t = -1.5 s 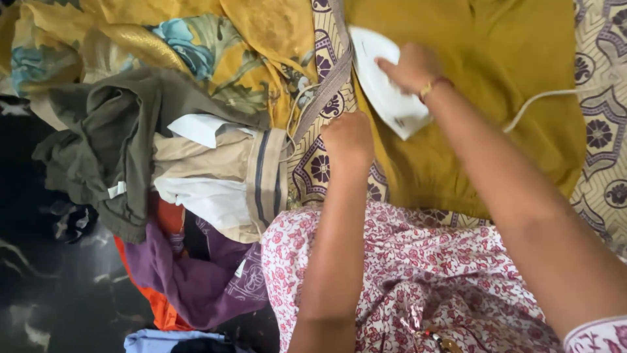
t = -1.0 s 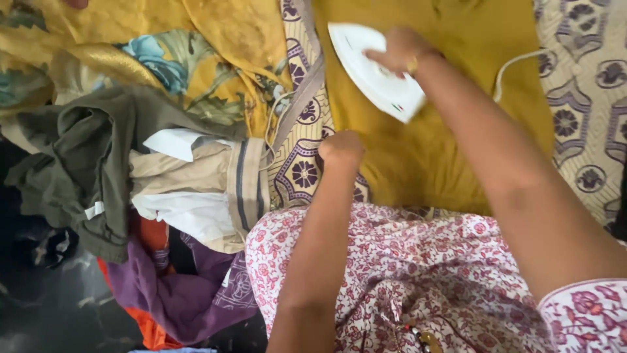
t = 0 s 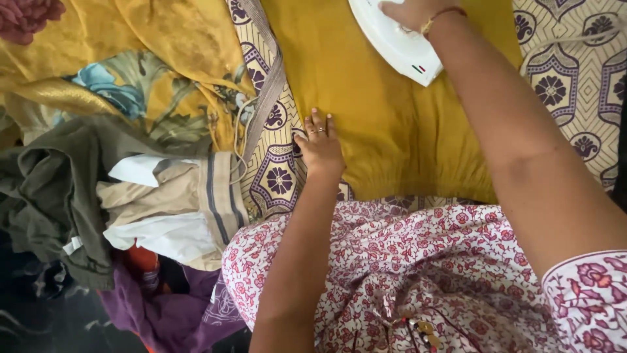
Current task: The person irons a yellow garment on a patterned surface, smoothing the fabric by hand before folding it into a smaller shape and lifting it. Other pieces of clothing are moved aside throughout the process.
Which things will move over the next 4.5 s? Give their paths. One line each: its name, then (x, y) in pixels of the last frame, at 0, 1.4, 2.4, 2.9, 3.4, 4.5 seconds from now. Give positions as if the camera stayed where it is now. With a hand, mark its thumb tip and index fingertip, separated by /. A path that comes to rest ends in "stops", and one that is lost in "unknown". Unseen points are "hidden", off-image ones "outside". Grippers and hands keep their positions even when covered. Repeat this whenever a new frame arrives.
white electric iron: (397, 34) (421, 129) (394, 164) (372, 130) (517, 86) (593, 71)
mustard yellow trousers: (392, 98) (392, 98) (414, 100) (424, 95) (413, 112) (401, 96)
left hand: (339, 164)/(327, 112) (329, 150)/(314, 118) (307, 121)/(308, 121) (301, 118)/(297, 120) (316, 115)/(303, 110) (299, 117)/(281, 106)
right hand: (383, 11)/(402, 10) (415, 122)/(438, 115) (377, 168)/(402, 153) (367, 119)/(392, 106) (515, 91)/(542, 50) (539, 96)/(564, 89)

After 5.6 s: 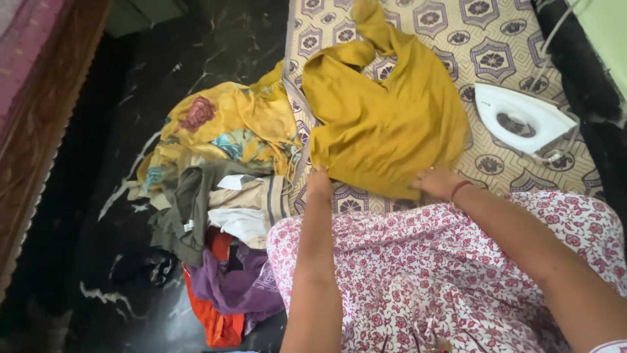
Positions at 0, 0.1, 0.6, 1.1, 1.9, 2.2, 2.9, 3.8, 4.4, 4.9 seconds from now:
mustard yellow trousers: (387, 118) (381, 112) (386, 103) (376, 118) (370, 87) (375, 84) (358, 100) (338, 64) (386, 66) (366, 106)
left hand: (331, 181)/(322, 169) (327, 174)/(312, 165) (282, 165)/(294, 159) (292, 155)/(291, 146) (361, 109)/(367, 99) (373, 107)/(367, 85) (298, 80)/(293, 81) (327, 75)/(312, 66) (265, 92)/(259, 76) (249, 97)/(249, 98)
right hand: (423, 185)/(411, 185) (414, 173)/(409, 176) (480, 72)/(464, 63) (484, 87)/(478, 77) (386, 105)/(388, 93) (390, 112)/(384, 98) (425, 108)/(420, 96) (325, 112)/(331, 95) (503, 69)/(502, 67) (429, 117)/(432, 111)

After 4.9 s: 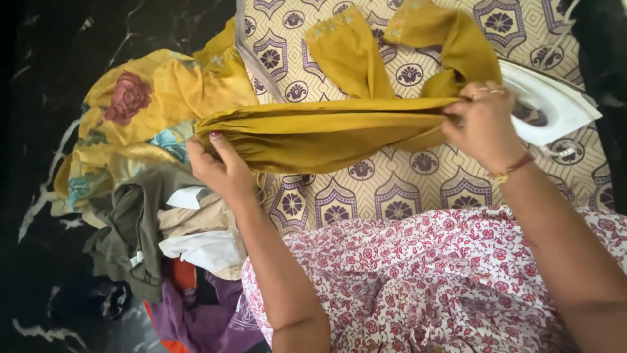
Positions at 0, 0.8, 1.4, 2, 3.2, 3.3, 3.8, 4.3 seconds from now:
mustard yellow trousers: (367, 123) (367, 141) (361, 138) (373, 132) (374, 106) (373, 110) (398, 107) (352, 130)
left hand: (213, 133)/(214, 133) (211, 131)/(212, 131) (195, 136)/(195, 139) (379, 162)/(361, 131) (331, 125)/(324, 126) (349, 131)/(343, 132) (374, 154)/(370, 152) (240, 141)/(234, 142)
right hand: (442, 121)/(446, 113) (396, 154)/(396, 146) (354, 191)/(370, 179) (394, 151)/(394, 145) (396, 144)/(421, 126) (378, 154)/(406, 132) (459, 103)/(456, 102) (452, 129)/(454, 111)

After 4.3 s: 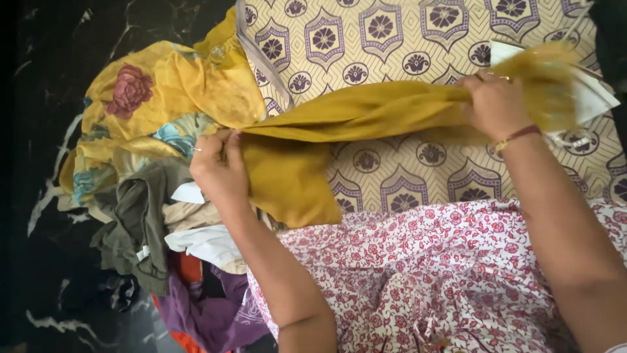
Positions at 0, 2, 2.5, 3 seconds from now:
mustard yellow trousers: (353, 118) (324, 143) (296, 154) (311, 138)
left hand: (236, 133)/(229, 134) (158, 147)/(166, 155) (155, 147)/(160, 155) (137, 163)/(146, 164)
right hand: (456, 113)/(458, 94) (455, 109)/(451, 108) (410, 203)/(414, 200) (443, 123)/(443, 127)

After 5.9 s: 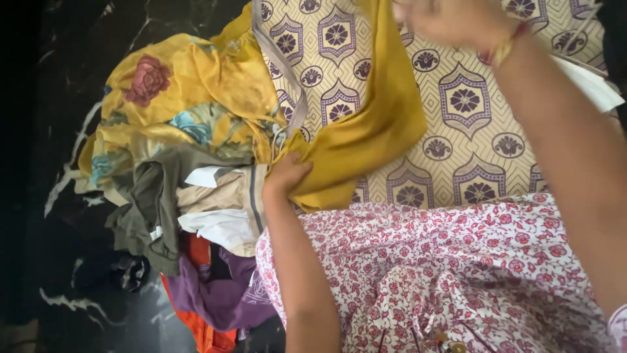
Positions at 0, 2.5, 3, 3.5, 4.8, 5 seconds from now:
mustard yellow trousers: (367, 132) outside (345, 64) (363, 107) (368, 83) (364, 85)
right hand: (398, 4)/(411, 19) (459, 20)/(456, 3) unknown

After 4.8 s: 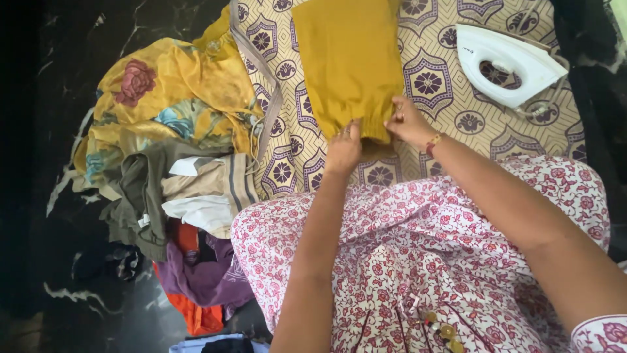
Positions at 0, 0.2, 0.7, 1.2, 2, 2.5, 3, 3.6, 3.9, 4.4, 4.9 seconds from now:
mustard yellow trousers: (351, 67) (347, 68) (348, 69) (348, 74) (351, 70) (350, 75) (349, 66) (341, 77) (343, 74) (339, 80) (346, 119)
left hand: (354, 137)/(355, 121) (358, 149)/(358, 122) (370, 157)/(367, 129) (362, 153)/(363, 139) (353, 141)/(352, 126) (391, 165)/(375, 132) (356, 137)/(348, 117) (353, 146)/(351, 134) (366, 157)/(356, 144) (363, 162)/(370, 141) (364, 204)/(365, 191)
right hand: (386, 125)/(393, 100) (394, 128)/(402, 107) (385, 133)/(396, 119) (390, 132)/(409, 123) (397, 141)/(401, 146) (393, 123)/(382, 136) (384, 144)/(390, 140) (378, 159)/(378, 161) (380, 154)/(376, 158) (374, 140)/(392, 111) (409, 175)/(395, 163)

